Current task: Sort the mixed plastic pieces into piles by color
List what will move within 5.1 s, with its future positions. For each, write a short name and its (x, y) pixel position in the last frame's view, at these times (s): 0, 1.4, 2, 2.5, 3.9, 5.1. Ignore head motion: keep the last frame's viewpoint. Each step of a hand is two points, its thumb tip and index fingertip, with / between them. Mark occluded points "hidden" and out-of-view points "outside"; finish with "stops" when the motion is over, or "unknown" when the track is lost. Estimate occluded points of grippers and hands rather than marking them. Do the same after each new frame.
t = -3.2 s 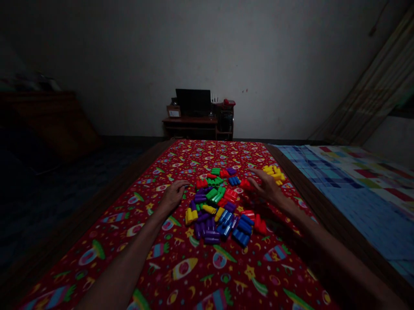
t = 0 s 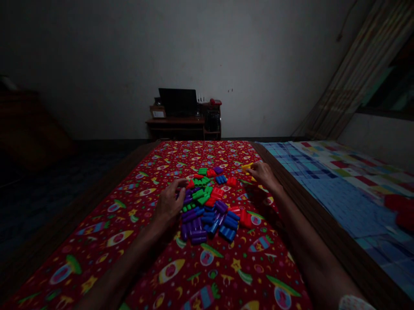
left hand: (185, 189)/(188, 183) (164, 181)/(172, 175) (191, 193)/(197, 185) (224, 250)/(232, 236) (146, 194)/(154, 193) (147, 194)/(154, 196)
right hand: (246, 170)/(248, 174) (232, 187)/(225, 182) (203, 198)/(199, 188) (209, 191)/(203, 186) (201, 191)/(195, 186) (209, 193)/(200, 189)

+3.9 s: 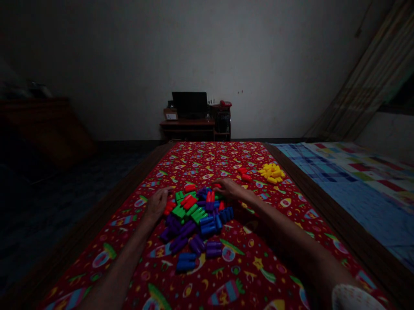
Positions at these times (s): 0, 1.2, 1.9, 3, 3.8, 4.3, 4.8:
red plastic block: (189, 202) (189, 202) (189, 202) hidden (204, 195) (246, 174) hidden
red plastic block: (210, 197) (210, 197) (210, 197) (206, 183) hidden hidden hidden
left hand: (167, 190)/(173, 191) (169, 191)/(174, 193) (169, 191)/(174, 193) (202, 199)/(202, 198) (198, 195)/(197, 182) (168, 190)/(172, 190) (167, 192)/(171, 191)
right hand: (218, 190)/(211, 184) (225, 192)/(216, 188) (220, 177)/(215, 175) (206, 183)/(210, 179) (208, 187)/(207, 191) (245, 166)/(242, 166) (187, 190)/(187, 187)

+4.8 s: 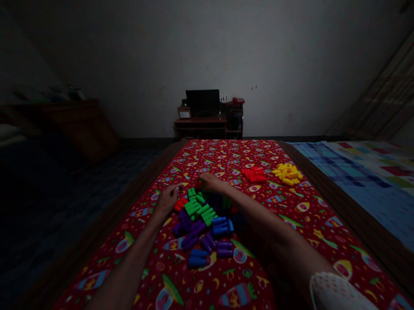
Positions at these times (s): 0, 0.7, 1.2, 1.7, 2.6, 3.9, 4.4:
red plastic block: (236, 207) (236, 207) (236, 207) (236, 207) (259, 170) hidden hidden
left hand: (180, 188)/(183, 187) (187, 190)/(184, 186) (211, 192)/(213, 185) (233, 222)/(236, 221) (203, 193)/(204, 193) (215, 265)/(221, 228) (223, 225)/(230, 211)
right hand: (199, 186)/(199, 183) (253, 170)/(250, 166) (241, 170)/(240, 175) (245, 182)/(242, 183) (257, 168)/(254, 165) (233, 238)/(223, 219) (239, 217)/(235, 209)

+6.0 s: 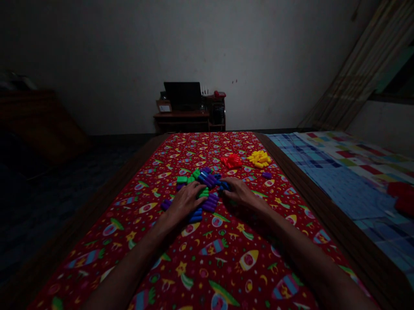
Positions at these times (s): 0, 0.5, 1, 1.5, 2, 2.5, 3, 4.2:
blue plastic block: (223, 186) (227, 186) (230, 185) (233, 185) stops
green plastic block: (204, 192) (204, 186) (222, 191) stops
left hand: (206, 197)/(207, 188) (206, 191)/(206, 182) (211, 207)/(208, 198) (208, 200)/(209, 196) (203, 201)/(203, 200) (215, 192)/(210, 188) (215, 205)/(217, 197) (196, 191)/(194, 190)
right hand: (225, 191)/(218, 182) (225, 188)/(220, 183) (224, 194)/(224, 198) (216, 200)/(214, 203) (271, 170)/(269, 171) (230, 183)/(225, 182) (262, 170)/(261, 170) (276, 167)/(277, 169)

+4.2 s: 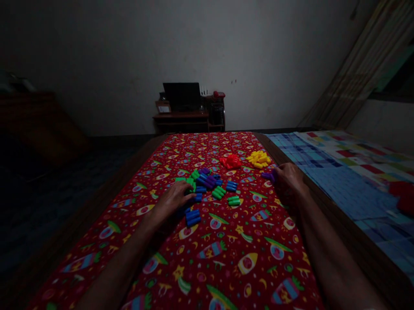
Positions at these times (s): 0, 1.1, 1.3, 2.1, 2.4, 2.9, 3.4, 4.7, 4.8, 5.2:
left hand: (194, 193)/(192, 192) (203, 191)/(205, 184) (203, 188)/(206, 182) (191, 201)/(195, 197) (197, 188)/(199, 184) (205, 190)/(207, 189) (206, 187)/(207, 185) (208, 183)/(207, 181) (208, 184)/(208, 182) (185, 183)/(189, 180)
right hand: (275, 167)/(276, 170) (217, 188)/(211, 186) (219, 186)/(212, 184) (276, 170)/(276, 172) (259, 159)/(257, 164) (215, 185)/(213, 182) (207, 189)/(203, 182) (212, 195)/(203, 194) (218, 187)/(214, 190) (277, 171)/(273, 173)

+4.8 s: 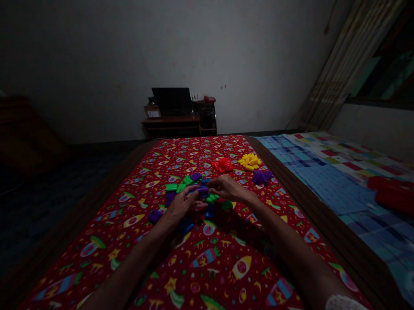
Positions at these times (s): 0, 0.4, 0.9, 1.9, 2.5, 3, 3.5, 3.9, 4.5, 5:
purple plastic block: (196, 177) (196, 177) (196, 177) (196, 177) (196, 177) (196, 177) (196, 177) (223, 173) (261, 169) hidden
purple plastic block: hidden hidden hidden hidden hidden (172, 194) (171, 193) (169, 192) (166, 191) (194, 193)
left hand: (200, 189)/(200, 188) (177, 190)/(181, 187) (171, 205)/(173, 201) (184, 195)/(186, 189) (197, 198)/(195, 185) (171, 186)/(174, 182) (175, 195)/(174, 188) (171, 195)/(175, 195) (168, 191)/(169, 187) (192, 194)/(191, 188)
right hand: (210, 192)/(206, 195) (267, 172)/(264, 174) (266, 171)/(263, 172) (260, 167)/(259, 166) (204, 192)/(201, 191) (263, 164)/(260, 164) (240, 165)/(238, 169) (195, 181)/(193, 180) (261, 173)/(261, 169) (204, 200)/(198, 193)

